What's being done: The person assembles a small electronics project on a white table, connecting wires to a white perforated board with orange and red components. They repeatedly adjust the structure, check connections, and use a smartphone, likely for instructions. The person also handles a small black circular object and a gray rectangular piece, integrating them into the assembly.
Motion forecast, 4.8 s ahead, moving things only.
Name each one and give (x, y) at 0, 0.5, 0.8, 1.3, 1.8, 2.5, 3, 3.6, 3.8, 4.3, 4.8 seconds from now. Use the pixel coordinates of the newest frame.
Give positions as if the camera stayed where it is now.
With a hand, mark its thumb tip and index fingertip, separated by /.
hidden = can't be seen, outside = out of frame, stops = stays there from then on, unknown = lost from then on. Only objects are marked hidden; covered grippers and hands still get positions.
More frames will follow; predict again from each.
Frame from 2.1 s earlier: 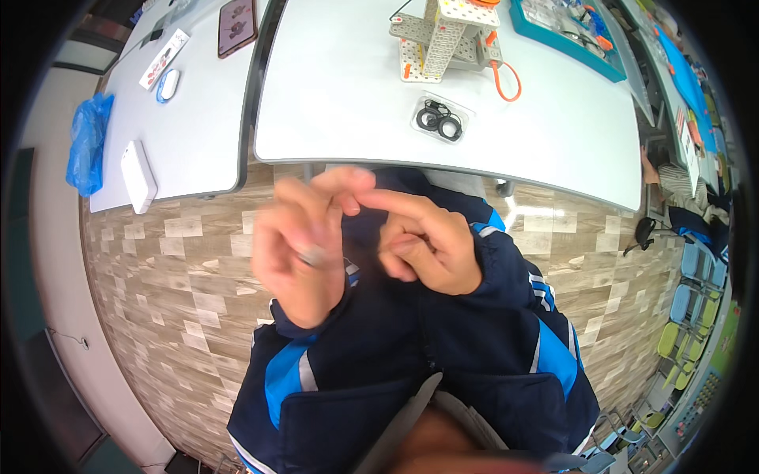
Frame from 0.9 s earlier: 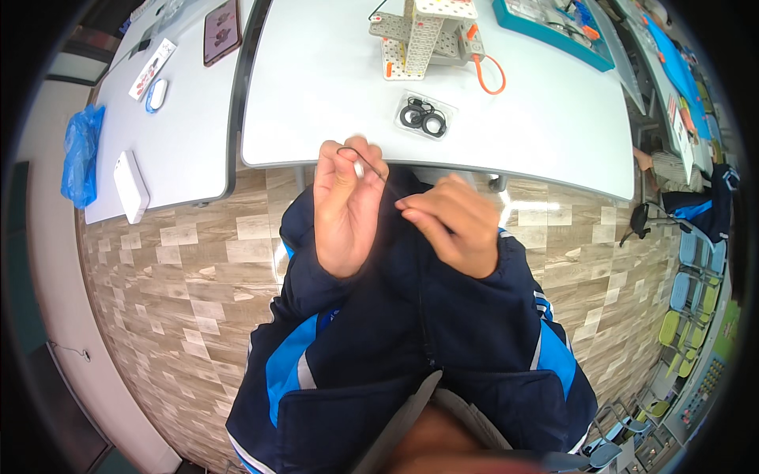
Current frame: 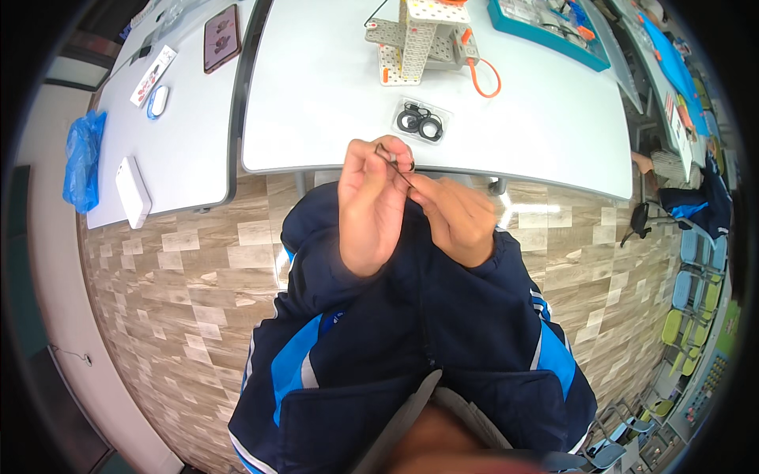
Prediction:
thin black cord with white tip: (395, 168) (407, 156) (442, 157) (449, 170) (439, 120) (411, 108) (417, 111) hidden hidden hidden hidden
small clear plastic box of black rings: (420, 122) (420, 122) (420, 122) (420, 122) (420, 122) (417, 117) (420, 118) (413, 115) (413, 112) (413, 117) (552, 96)
left hand: (370, 159)/(376, 163) (383, 132)/(392, 137) (431, 155)/(431, 151) (437, 169)/(441, 166) (425, 136)/(435, 126) (396, 127)/(407, 112) (394, 126)/(413, 114) (390, 121)/(384, 110) (405, 120)/(400, 102) (395, 133)/(402, 116) (396, 150)/(387, 132)
right hand: (413, 193)/(411, 175) (422, 175)/(428, 164) (432, 168)/(444, 149) (432, 179)/(459, 141) (444, 142)/(463, 114) (436, 139)/(448, 102) (432, 139)/(444, 102) (421, 138)/(428, 98) (424, 138)/(423, 106) (420, 142)/(421, 120) (561, 123)/(556, 94)

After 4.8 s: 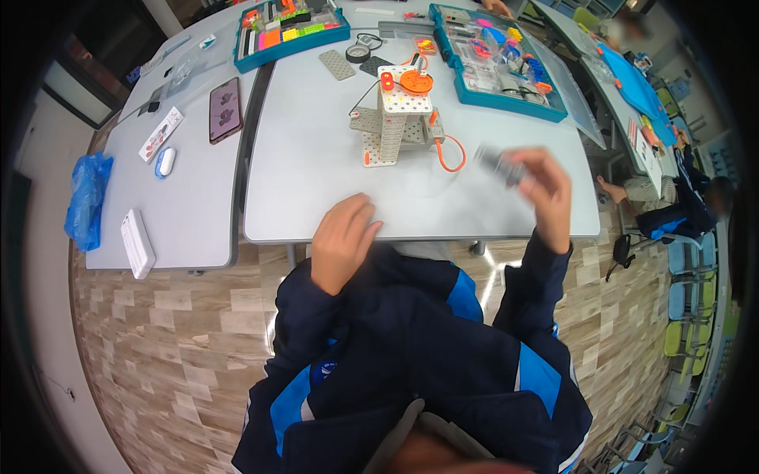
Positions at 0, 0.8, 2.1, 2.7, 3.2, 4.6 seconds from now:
left hand: (378, 223)/(370, 208) (291, 193)/(287, 180) (213, 146)/(224, 131) (215, 140)/(225, 122) (214, 131)/(219, 113) (228, 123)/(212, 105)
right hand: (514, 183)/(511, 158) (445, 78)/(444, 64) (443, 78)/(445, 67) stops

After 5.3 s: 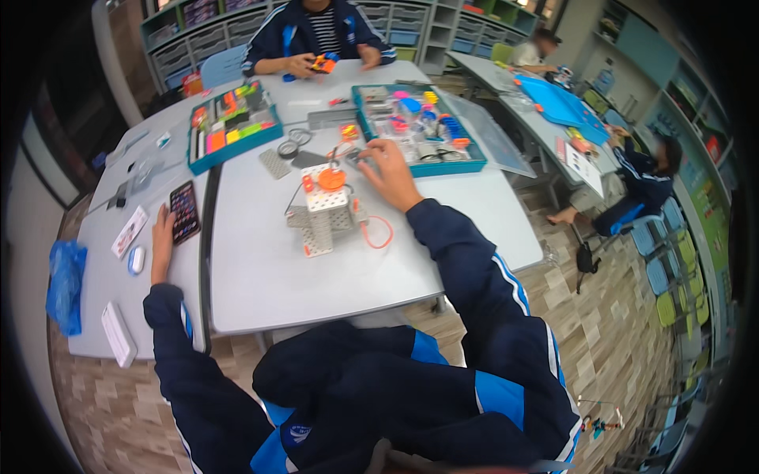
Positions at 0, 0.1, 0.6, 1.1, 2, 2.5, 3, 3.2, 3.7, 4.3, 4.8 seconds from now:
right hand: (362, 167)/(364, 156) (362, 168)/(364, 158) (361, 168)/(364, 158) (361, 168)/(363, 158) (342, 162)/(348, 153) (338, 159)/(344, 154) (340, 157)/(346, 154) (341, 158)/(346, 154) (346, 162)/(352, 154) (369, 161)/(369, 149) (374, 157)/(371, 145)

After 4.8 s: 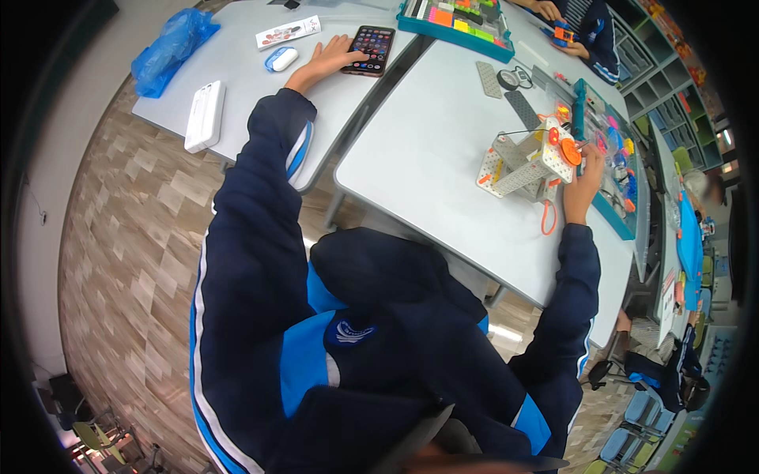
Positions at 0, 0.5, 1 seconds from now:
left hand: (371, 59)/(353, 38) (369, 60)/(352, 39) (394, 60)/(350, 50)

